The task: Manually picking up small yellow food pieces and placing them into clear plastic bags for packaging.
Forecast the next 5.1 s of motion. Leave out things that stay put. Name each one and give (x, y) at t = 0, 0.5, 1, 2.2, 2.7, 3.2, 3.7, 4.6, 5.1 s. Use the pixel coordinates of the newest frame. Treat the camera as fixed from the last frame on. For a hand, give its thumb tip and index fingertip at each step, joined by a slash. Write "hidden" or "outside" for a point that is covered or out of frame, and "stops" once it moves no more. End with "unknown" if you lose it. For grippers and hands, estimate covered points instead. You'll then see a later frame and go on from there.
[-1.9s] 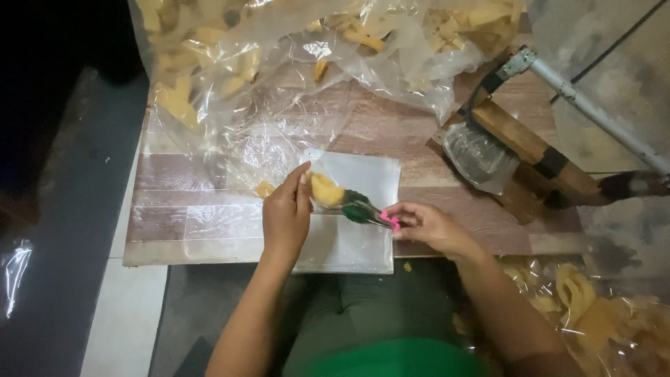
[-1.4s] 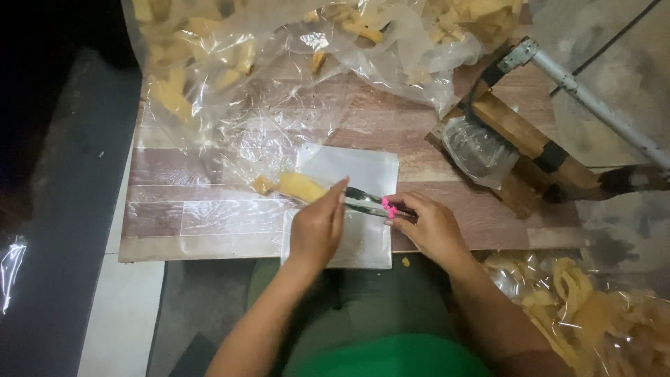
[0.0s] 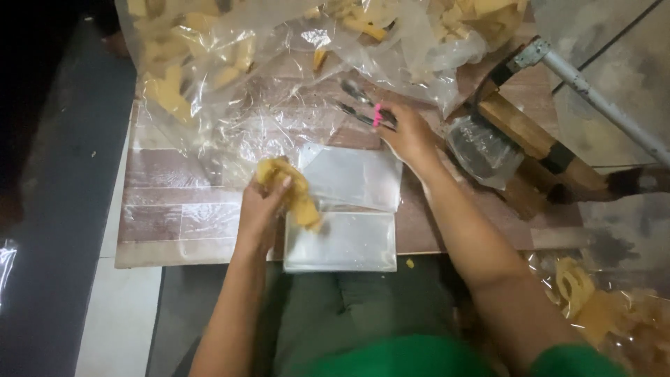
metal tongs with pink band: (370, 111) (376, 40) (404, 48) (432, 155) (469, 188) (444, 216) (448, 192) (500, 243) (500, 243)
small clear plastic bag: (290, 195) (294, 220) (301, 223) (303, 267) (315, 273) (304, 263) (335, 245) (381, 264) (401, 238)
curved yellow food piece: (281, 176) (290, 201) (299, 201) (313, 242) (330, 258) hidden hidden hidden hidden
long yellow food strip: (364, 28) (364, 28) (361, 21) (352, 155) (389, 194) (379, 245) (345, 237) hidden hidden
left hand: (290, 181)/(276, 163) (296, 205)/(289, 174) (305, 209)/(299, 176) (297, 239)/(338, 219) (303, 255)/(362, 238) (318, 295)/(334, 238) (349, 260)/(355, 218) (395, 262)/(396, 223) (385, 221)/(396, 210)
right hand: (379, 133)/(382, 108) (391, 48)/(392, 40) (422, 55)/(420, 52) (448, 163)/(441, 144) (480, 192)/(475, 174) (456, 221)/(441, 206) (453, 215)/(445, 185) (414, 237)/(424, 223) (427, 219)/(418, 210)

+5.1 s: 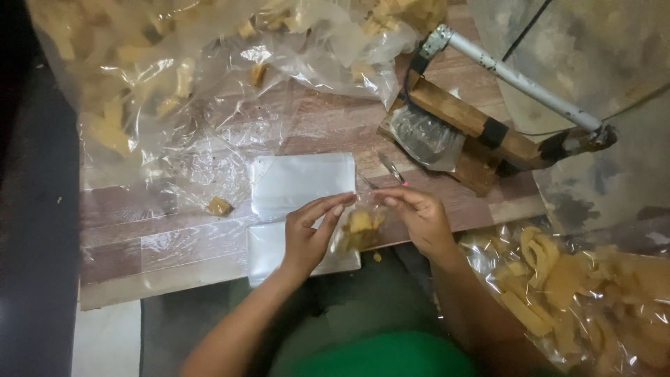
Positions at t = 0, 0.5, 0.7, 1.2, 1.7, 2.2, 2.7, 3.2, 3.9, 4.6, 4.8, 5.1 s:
small clear plastic bag: (361, 222) (388, 211) (406, 203) (454, 148) (463, 144) (443, 169) (333, 204) (341, 228) (432, 234) hidden hidden hidden
left hand: (343, 209)/(351, 196) (366, 180)/(371, 167) (383, 183)/(394, 170) (459, 98)/(454, 99) (473, 75)/(473, 80) (446, 115)/(441, 113) (287, 173)/(291, 174) (360, 234)/(333, 205) (392, 238)/(383, 196) (381, 228)/(390, 209) (353, 224)/(355, 205) (307, 211)/(307, 185)
right hand: (385, 200)/(375, 193) (421, 175)/(422, 160) (446, 178)/(437, 159) (519, 129)/(514, 131) (534, 119)/(530, 119) (509, 134)/(523, 130) (382, 188)/(387, 178) (360, 247)/(359, 204) (446, 245)/(473, 214) outside unknown

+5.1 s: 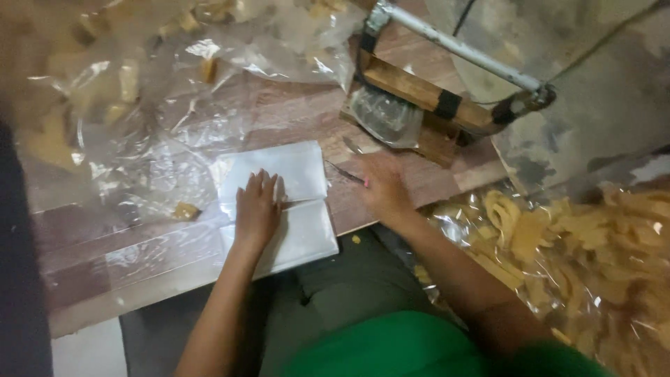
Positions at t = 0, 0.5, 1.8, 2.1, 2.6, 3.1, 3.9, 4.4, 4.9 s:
metal tongs with pink band: (354, 171) (354, 171) (354, 171) (362, 170) (372, 169) (381, 160) (214, 130) (108, 107) (164, 114)
small clear plastic bag: (277, 176) (277, 170) (289, 179) (265, 186) (241, 185) (242, 184) (235, 182) stops
left hand: (280, 202)/(277, 176) (273, 175)/(263, 144) (307, 195)/(294, 189) (290, 209)/(302, 193) (259, 209)/(261, 197) stops
right hand: (353, 180)/(355, 159) (293, 146)/(302, 149) (304, 192)/(316, 190) (324, 198)/(323, 161) (365, 184)/(381, 157) (379, 169)/(383, 155) (226, 142)/(214, 117) (112, 95)/(126, 113) (178, 124)/(166, 111)

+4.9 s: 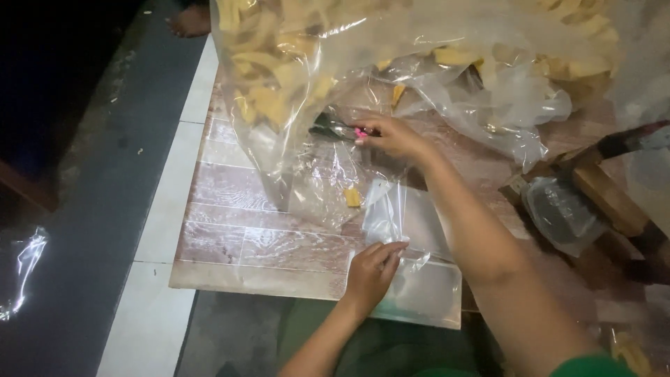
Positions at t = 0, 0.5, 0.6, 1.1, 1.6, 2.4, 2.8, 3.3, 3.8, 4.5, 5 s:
metal tongs with pink band: (351, 132) (310, 82) (303, 78) (333, 138) (405, 157) (408, 168) (454, 229) (446, 224) (451, 230) (458, 239) (467, 260)
small clear plastic bag: (388, 218) (390, 225) (387, 223) (397, 219) (393, 220) (404, 230) (410, 227) (406, 221) (380, 208) (388, 218) (406, 220)
curved yellow food piece: hidden hidden hidden hidden (374, 143) (371, 141) (396, 204) (391, 206) (374, 202) (382, 201) (388, 200)
flat yellow food strip: hidden hidden hidden (324, 100) (324, 100) (324, 100) (324, 100) (324, 100) (324, 100) (381, 192) (404, 214)
short yellow food piece: hidden hidden hidden hidden (359, 151) (378, 160) stops
left hand: (398, 253)/(406, 246) (396, 254)/(403, 241) (395, 252)/(402, 240) (396, 253)/(402, 242) (398, 253)/(405, 242) (375, 236)/(377, 222) (382, 203)/(384, 190) (385, 214)/(394, 201) (364, 209)/(369, 194) (367, 200)/(371, 188) (404, 228)/(409, 213)
right hand: (358, 145)/(351, 129) (305, 97)/(300, 73) (298, 87)/(292, 64) (353, 124)/(345, 107) (411, 169)/(409, 144) (416, 175)/(417, 176) (473, 234)/(462, 230) (462, 226)/(451, 222) (379, 121)/(377, 114) (475, 234)/(459, 239) (481, 267)/(469, 259)

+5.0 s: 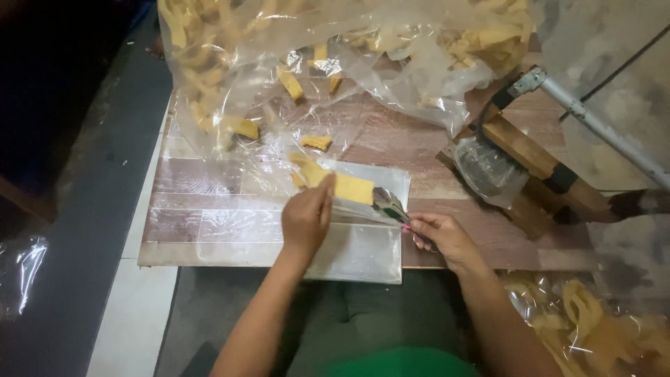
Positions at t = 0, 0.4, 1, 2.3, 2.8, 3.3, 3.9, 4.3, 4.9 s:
metal tongs with pink band: (399, 218) (382, 217) (392, 197) (394, 152) (399, 232) (445, 205) (476, 227) stops
small clear plastic bag: (328, 185) (336, 193) (285, 184) (299, 222) (335, 262) (353, 223) (412, 234) (430, 231) (477, 222)
flat yellow food strip: (348, 187) (330, 190) (285, 178) (302, 217) hidden hidden hidden hidden hidden
flat yellow food strip: (290, 83) (290, 83) (290, 83) (340, 137) (344, 257) (355, 210) hidden hidden hidden
left hand: (328, 193)/(329, 178) (377, 227)/(387, 211) (287, 190)/(269, 173) (302, 225)/(298, 192) (338, 269)/(341, 242) (360, 221)/(351, 194) (404, 226)/(407, 204) (408, 197)/(411, 199) (471, 204)/(481, 195)
right hand: (412, 222)/(405, 218) (399, 233)/(396, 220) (405, 208)/(397, 208) (412, 154)/(405, 152) (418, 234)/(410, 226) (439, 222)/(452, 199) (427, 220)/(422, 216) (464, 214)/(461, 206) (518, 225)/(517, 222)

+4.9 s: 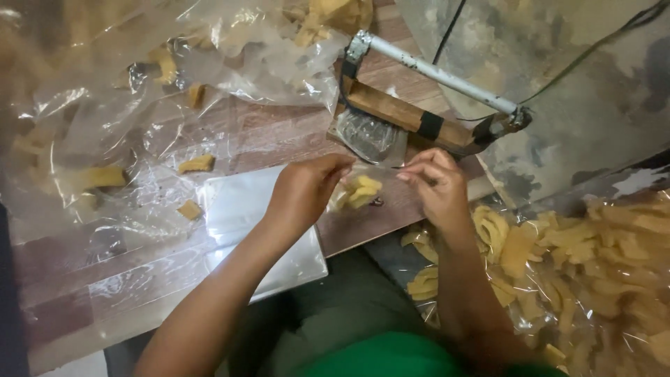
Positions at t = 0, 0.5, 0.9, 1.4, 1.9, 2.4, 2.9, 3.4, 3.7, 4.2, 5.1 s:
small clear plastic bag: (361, 186) (399, 141) (398, 133) (382, 159) (304, 212) (297, 230) (305, 237) (344, 229) (358, 230) hidden hidden
left hand: (346, 173)/(352, 161) (395, 84)/(395, 89) (400, 72)/(398, 78) (366, 118)/(365, 117) (255, 183)/(258, 180) (305, 236)/(284, 207) (296, 225)/(278, 197) (351, 243)/(331, 212) (367, 240)/(342, 209) (380, 252)/(383, 208) (264, 228)/(259, 210)
right hand: (399, 175)/(398, 172) (459, 109)/(454, 113) (462, 102)/(457, 104) (419, 119)/(437, 111) (320, 198)/(336, 165) (312, 244)/(312, 201) (326, 250)/(335, 192) (352, 257)/(366, 218) (368, 254)/(383, 219) outside (291, 168)/(294, 149)

